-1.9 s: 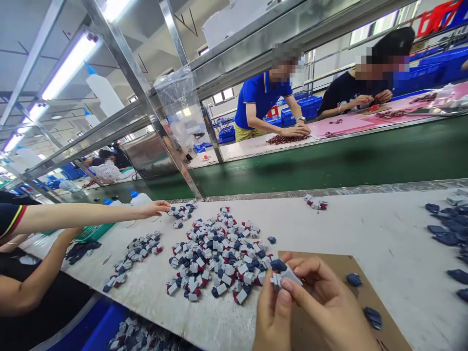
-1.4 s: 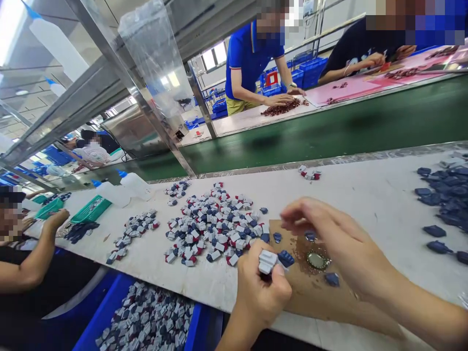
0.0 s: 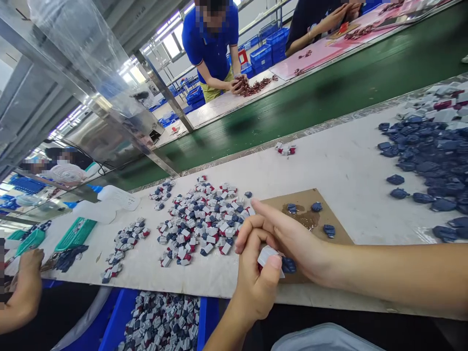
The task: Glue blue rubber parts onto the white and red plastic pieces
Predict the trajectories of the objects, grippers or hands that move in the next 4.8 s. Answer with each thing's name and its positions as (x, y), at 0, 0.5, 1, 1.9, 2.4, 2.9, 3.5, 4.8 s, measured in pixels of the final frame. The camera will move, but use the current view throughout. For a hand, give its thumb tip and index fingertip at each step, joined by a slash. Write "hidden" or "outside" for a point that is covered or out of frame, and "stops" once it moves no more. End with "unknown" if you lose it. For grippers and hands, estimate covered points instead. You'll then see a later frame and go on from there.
white and red plastic piece: (268, 257) hidden hidden (255, 252) (260, 256) (257, 257) (260, 265) (249, 249)
blue rubber part: (288, 264) hidden hidden (266, 249) (272, 262) (265, 269) (266, 276) (256, 260)
left hand: (278, 251)/(278, 253) (264, 239)/(282, 243) (260, 234)/(278, 241) (241, 226)/(261, 240) (256, 232)/(260, 248) (252, 243)/(260, 252) (252, 253)/(263, 262) (243, 237)/(257, 242)
right hand: (244, 202)/(246, 253) (235, 200)/(232, 251) (247, 209)/(253, 252) (259, 198)/(263, 220) (272, 266)/(276, 280) (272, 266)/(280, 286) (277, 286)/(273, 293) (220, 210)/(229, 253)

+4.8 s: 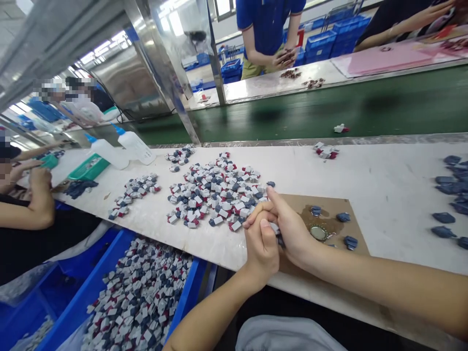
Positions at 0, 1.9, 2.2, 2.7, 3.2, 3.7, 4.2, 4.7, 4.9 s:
white and red plastic piece: hidden (301, 154) (332, 195) (338, 180) (342, 160) hidden hidden hidden hidden
left hand: (267, 217)/(279, 227) (257, 195)/(255, 187) (347, 201)/(328, 189) (298, 192)/(299, 190) (298, 195)/(302, 198) (301, 194)/(303, 199) unknown
right hand: (262, 182)/(253, 226) (304, 155)/(299, 151) (345, 199)/(336, 187) (340, 183)/(334, 184) (329, 163)/(335, 147) (321, 149)/(324, 147) (310, 151)/(311, 138) (316, 151)/(315, 141) (318, 154)/(319, 143)

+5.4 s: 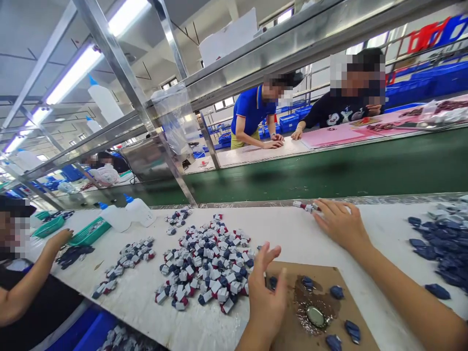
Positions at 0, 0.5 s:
left hand: (278, 268)/(268, 241) (267, 253)/(254, 240)

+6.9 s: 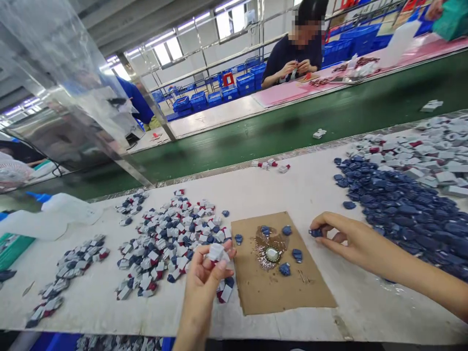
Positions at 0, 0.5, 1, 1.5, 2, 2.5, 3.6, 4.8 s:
white and red plastic piece: (218, 253) (237, 275) (240, 278) (249, 284) (251, 285) (262, 275) (256, 261) hidden
blue rubber part: (316, 232) (267, 253) (265, 256) (255, 269) (255, 275) (277, 286) (266, 273) hidden
left hand: (228, 257)/(219, 252) (242, 278)/(238, 273) (248, 281)/(241, 276) (257, 289)/(248, 286) (258, 290)/(247, 291) (260, 277)/(259, 256) (249, 263)/(254, 241) (163, 274)/(162, 252)
right hand: (319, 233)/(312, 233) (279, 250)/(265, 258) (263, 257)/(259, 251) (254, 270)/(254, 265) (255, 276)/(251, 280) (249, 209)/(232, 230) (260, 219)/(234, 257) unknown

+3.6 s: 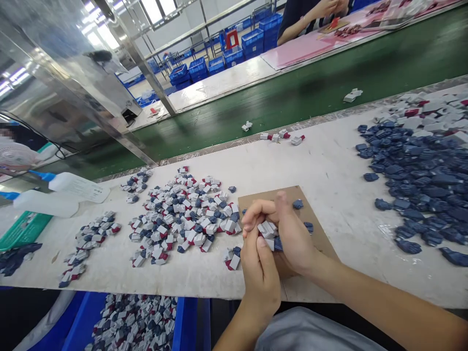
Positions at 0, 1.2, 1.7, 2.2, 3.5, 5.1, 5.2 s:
white and red plastic piece: hidden hidden (211, 136) hidden (234, 257) hidden hidden
left hand: (259, 235)/(263, 214) (171, 246)/(168, 225) (215, 138)/(211, 133) unknown

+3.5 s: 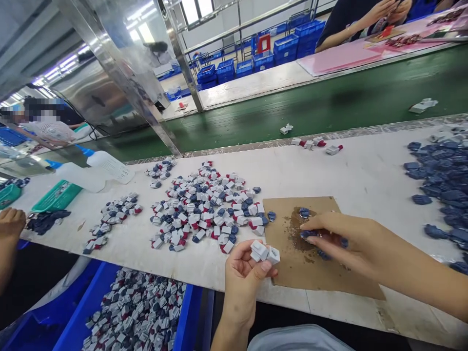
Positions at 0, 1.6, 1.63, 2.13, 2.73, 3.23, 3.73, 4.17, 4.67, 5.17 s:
white and red plastic piece: hidden hidden hidden (241, 130) (232, 161) (269, 246) (269, 248) (272, 252) (288, 264) (296, 271)
blue rubber part: hidden hidden hidden hidden (427, 227) (329, 237) (318, 230) (307, 234) (308, 255) (309, 265)
left hand: (274, 258)/(261, 244) (205, 204)/(201, 195) (204, 202)/(199, 193) (249, 128)/(244, 126) (241, 162)/(235, 164) (283, 250)/(273, 242) (279, 250)/(276, 245) (283, 255)/(272, 241) (304, 270)/(293, 255) (305, 276)/(300, 262)

